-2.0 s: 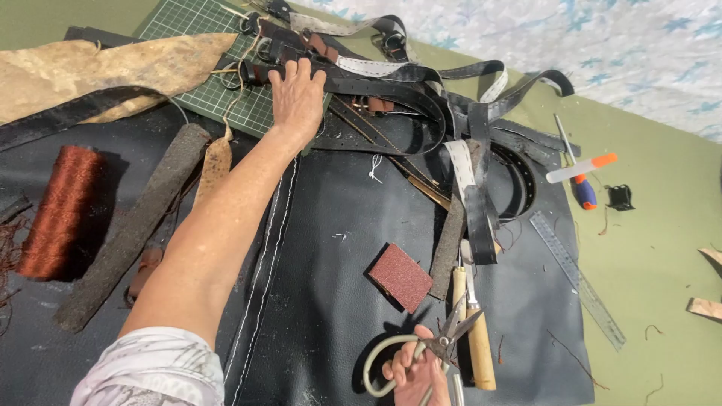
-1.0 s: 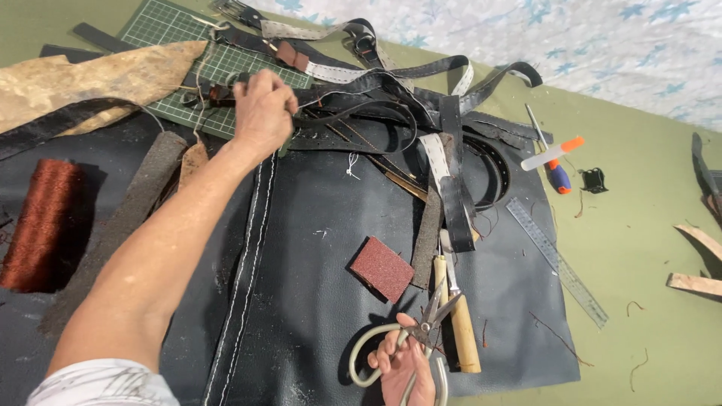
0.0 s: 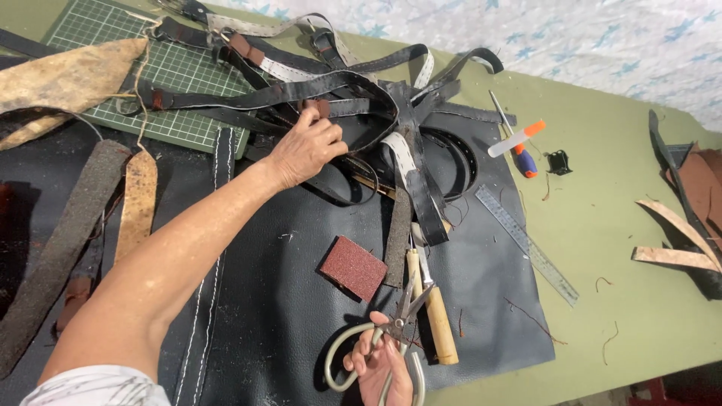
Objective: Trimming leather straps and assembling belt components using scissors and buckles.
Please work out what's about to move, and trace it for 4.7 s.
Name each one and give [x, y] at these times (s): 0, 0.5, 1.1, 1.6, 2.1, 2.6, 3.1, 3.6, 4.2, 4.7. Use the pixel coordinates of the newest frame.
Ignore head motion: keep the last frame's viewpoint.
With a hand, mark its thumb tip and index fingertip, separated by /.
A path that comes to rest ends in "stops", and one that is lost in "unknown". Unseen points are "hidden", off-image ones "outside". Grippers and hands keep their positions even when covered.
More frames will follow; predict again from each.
scissors with pale loop handles: [390, 334] [391, 332] [376, 344] [277, 356] [303, 307] [315, 312] [272, 323] [193, 400] stops
thin dark leather strip: hidden hidden outside outside outside outside outside outside [94, 243] [154, 230]
left hand: [331, 138]/[338, 147] [335, 113]/[317, 105] [220, 329]/[225, 317] outside outside outside outside outside outside outside
right hand: [389, 343]/[373, 318] [391, 342]/[376, 315] [381, 340]/[366, 316] [296, 314]/[273, 297] [313, 281]/[293, 275] [312, 294]/[301, 265] [282, 319]/[295, 274] outside [155, 210]/[163, 223] [224, 208]/[227, 219]

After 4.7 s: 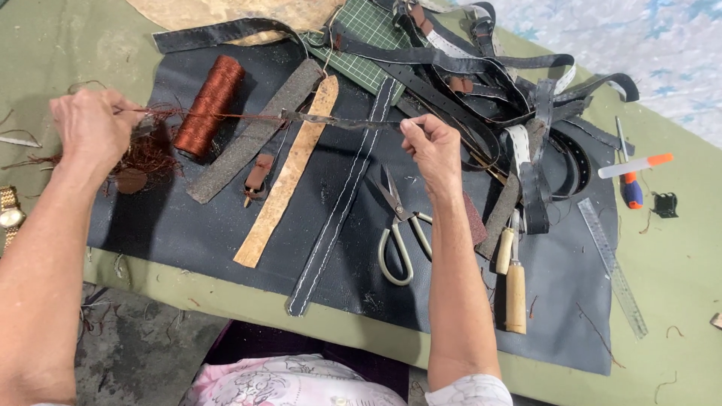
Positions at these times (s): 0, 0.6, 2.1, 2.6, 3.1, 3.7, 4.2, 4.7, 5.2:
scissors with pale loop handles: [403, 223] [403, 223] [403, 223] [403, 223] [403, 223] [403, 223] [399, 215] [423, 218] [449, 197]
thin dark leather strip: [347, 123] [331, 174] [149, 96] stops
tangle of brown thread scraps: [135, 149] [97, 151] [97, 151] [97, 151] [121, 139] [101, 143] [108, 142] stops
wide grey felt-like strap: [256, 132] [256, 132] [256, 132] [238, 139] stops
small curved white strip: hidden hidden hidden [112, 157] [95, 135] [73, 108] [116, 128] stops
left hand: [142, 113]/[132, 108] [199, 153]/[193, 112] [193, 155]/[190, 145] [156, 196]/[153, 182] [111, 134]/[114, 131] [74, 114]/[75, 110] [138, 192]/[127, 165] [258, 191]/[260, 171] [314, 67]/[310, 60]
right hand: [403, 122]/[402, 131] [359, 191]/[359, 193] [395, 247]/[408, 223] [396, 245]/[402, 228] [396, 244]/[402, 228] [396, 241]/[402, 225] [398, 243]/[418, 209] [417, 245]/[431, 209] [441, 223]/[417, 185]

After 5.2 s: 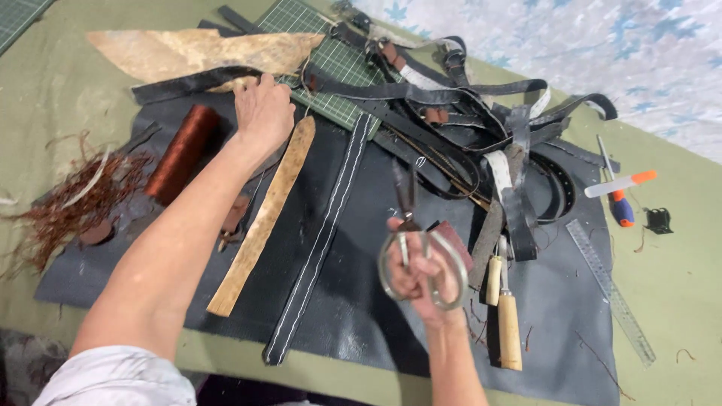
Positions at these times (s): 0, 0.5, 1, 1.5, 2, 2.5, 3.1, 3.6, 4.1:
scissors with pale loop handles: [412, 237] [400, 248] [391, 256] [371, 266] [366, 275] stops
black buckled belt with reddish stitching: [423, 94] [423, 94] [415, 85] [424, 94] [423, 82] [443, 124] [410, 144] [369, 111] [381, 114]
left hand: [289, 107]/[284, 101] [283, 83]/[292, 92] [313, 28]/[317, 35] outside [402, 47]/[406, 39] [397, 88]/[408, 79] [401, 113]/[412, 103] outside outside
right hand: [416, 259]/[393, 219] [400, 265]/[379, 234] [384, 271]/[378, 237] [375, 291]/[379, 246] [369, 289]/[379, 258] [439, 124]/[441, 136] [393, 152]/[395, 161] [421, 182]/[429, 189] [487, 196]/[493, 207]

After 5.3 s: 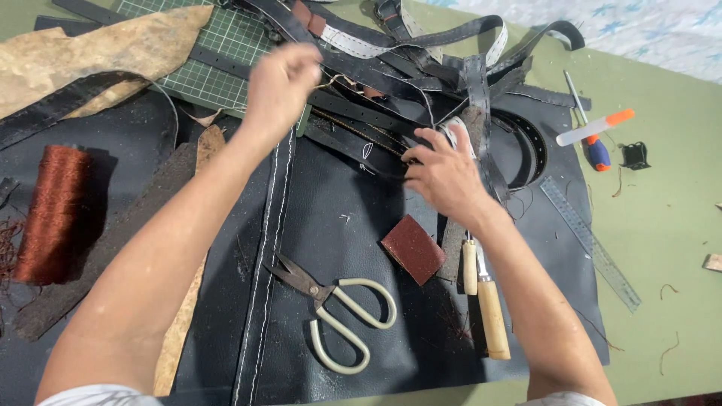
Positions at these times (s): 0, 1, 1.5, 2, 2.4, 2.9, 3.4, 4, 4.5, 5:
dark brown buckled belt with punched holes: [408, 171] [463, 54] [437, 187] [375, 324] [353, 336] [355, 343] [354, 330] [227, 192] [166, 133] [176, 89]
left hand: [314, 73]/[322, 55] [344, 170]/[323, 171] [252, 223]/[260, 193] [265, 228]/[280, 225] [251, 238]/[272, 197] [193, 231]/[241, 225] [239, 225]/[248, 198] outside outside unknown
right hand: [403, 187]/[406, 181] [506, 10]/[512, 36] [472, 160]/[477, 163] [300, 248]/[289, 230] [296, 238]/[287, 234] [303, 253]/[290, 249] [299, 256]/[294, 266] [382, 179]/[380, 169] [380, 112]/[386, 80] [410, 111]/[429, 88]

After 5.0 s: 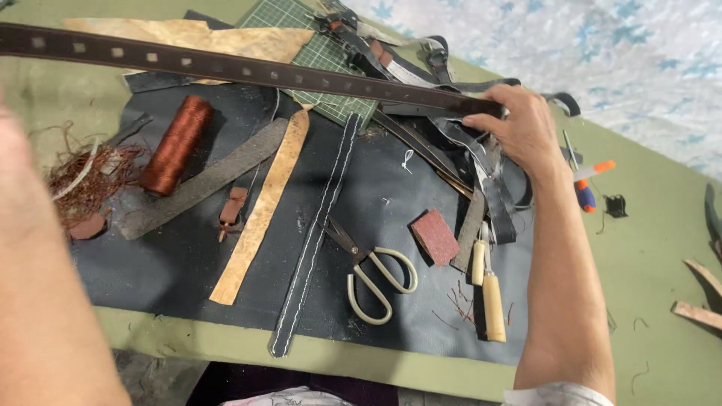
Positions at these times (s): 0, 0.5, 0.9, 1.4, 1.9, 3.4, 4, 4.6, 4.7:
scissors with pale loop handles: [364, 264] [364, 264] [364, 264] [364, 264] [364, 264] [405, 258] [426, 263] stops
dark brown buckled belt with punched holes: [299, 78] [319, 69] [414, 143] [420, 179] [427, 174] stops
black strap with white stitching: [317, 235] [317, 235] [317, 235] [317, 235] [317, 235] [313, 249] [355, 291] [346, 280] [347, 278]
right hand: [464, 119]/[478, 107] [497, 105]/[513, 90] [531, 147]/[538, 140] [516, 178]/[518, 166] [404, 236]/[407, 220] [394, 255]/[401, 237] [360, 211]/[360, 186] [403, 202]/[397, 184] [403, 205]/[398, 188]

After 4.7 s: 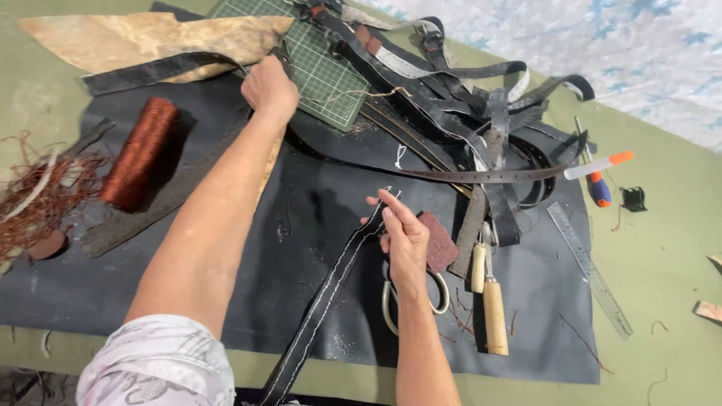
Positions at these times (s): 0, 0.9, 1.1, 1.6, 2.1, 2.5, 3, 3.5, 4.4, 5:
dark brown buckled belt with punched holes: [417, 174] [394, 194] [394, 194] [394, 194] [394, 194] [394, 194] [394, 194] [394, 194] [394, 194] [407, 197]
black strap with white stitching: [325, 293] [306, 301] [306, 299] [302, 294] [302, 292] [303, 293] [306, 292] [315, 288] [311, 289] [312, 279]
left hand: [277, 84]/[280, 84] [365, 210]/[366, 196] [358, 213]/[365, 218] [352, 214]/[358, 212] [343, 208]/[353, 206] [336, 200]/[351, 207] [356, 218]/[361, 214] [364, 235]/[369, 229] [357, 222]/[361, 215] [305, 173]/[308, 158]
right hand: [386, 211]/[380, 192] [377, 203]/[377, 204] [379, 201]/[379, 201] [368, 198]/[373, 193] [355, 202]/[357, 195] [354, 204]/[354, 194] [369, 199]/[385, 181] [403, 197]/[408, 188] [367, 204]/[384, 180] [358, 205]/[373, 182]

